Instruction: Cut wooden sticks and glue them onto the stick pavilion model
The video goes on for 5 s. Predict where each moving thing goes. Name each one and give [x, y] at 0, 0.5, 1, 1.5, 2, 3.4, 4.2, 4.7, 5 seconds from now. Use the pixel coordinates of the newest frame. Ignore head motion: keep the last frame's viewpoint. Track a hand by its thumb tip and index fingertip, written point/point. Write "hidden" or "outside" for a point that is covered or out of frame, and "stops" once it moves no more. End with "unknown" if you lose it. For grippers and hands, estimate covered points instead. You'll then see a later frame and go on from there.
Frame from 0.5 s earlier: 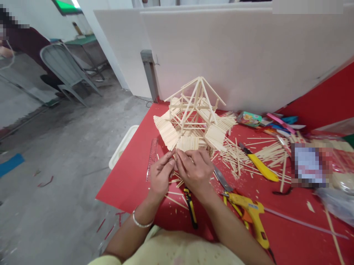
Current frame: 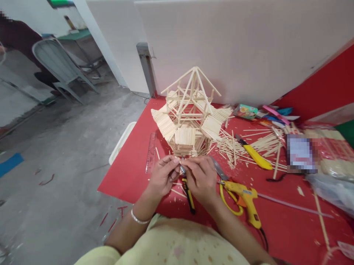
short wooden stick: [180, 160] [195, 178] [188, 177] [196, 179] [205, 191] [212, 187] [200, 188] [197, 184] [200, 189]
yellow-handled scissors: [226, 187] [226, 187] [226, 187] [226, 187] [226, 187] [235, 219] [218, 212] stops
yellow hot glue gun: [246, 198] [246, 198] [246, 198] [246, 198] [245, 195] [261, 190] stops
left hand: [178, 158]/[177, 164] [199, 184]/[197, 183] [189, 181]/[189, 178] [198, 183]/[198, 182] [209, 197]/[210, 199] [212, 189]/[213, 192] [202, 188]/[207, 192] [199, 185]/[205, 190] [203, 188]/[206, 193]
right hand: [187, 166]/[182, 162] [205, 183]/[197, 176] [195, 194]/[192, 187] [221, 200]/[218, 194] [248, 209]/[252, 201] [226, 216]/[230, 197] [209, 214]/[210, 195] [208, 212]/[213, 191] [208, 214]/[210, 195]

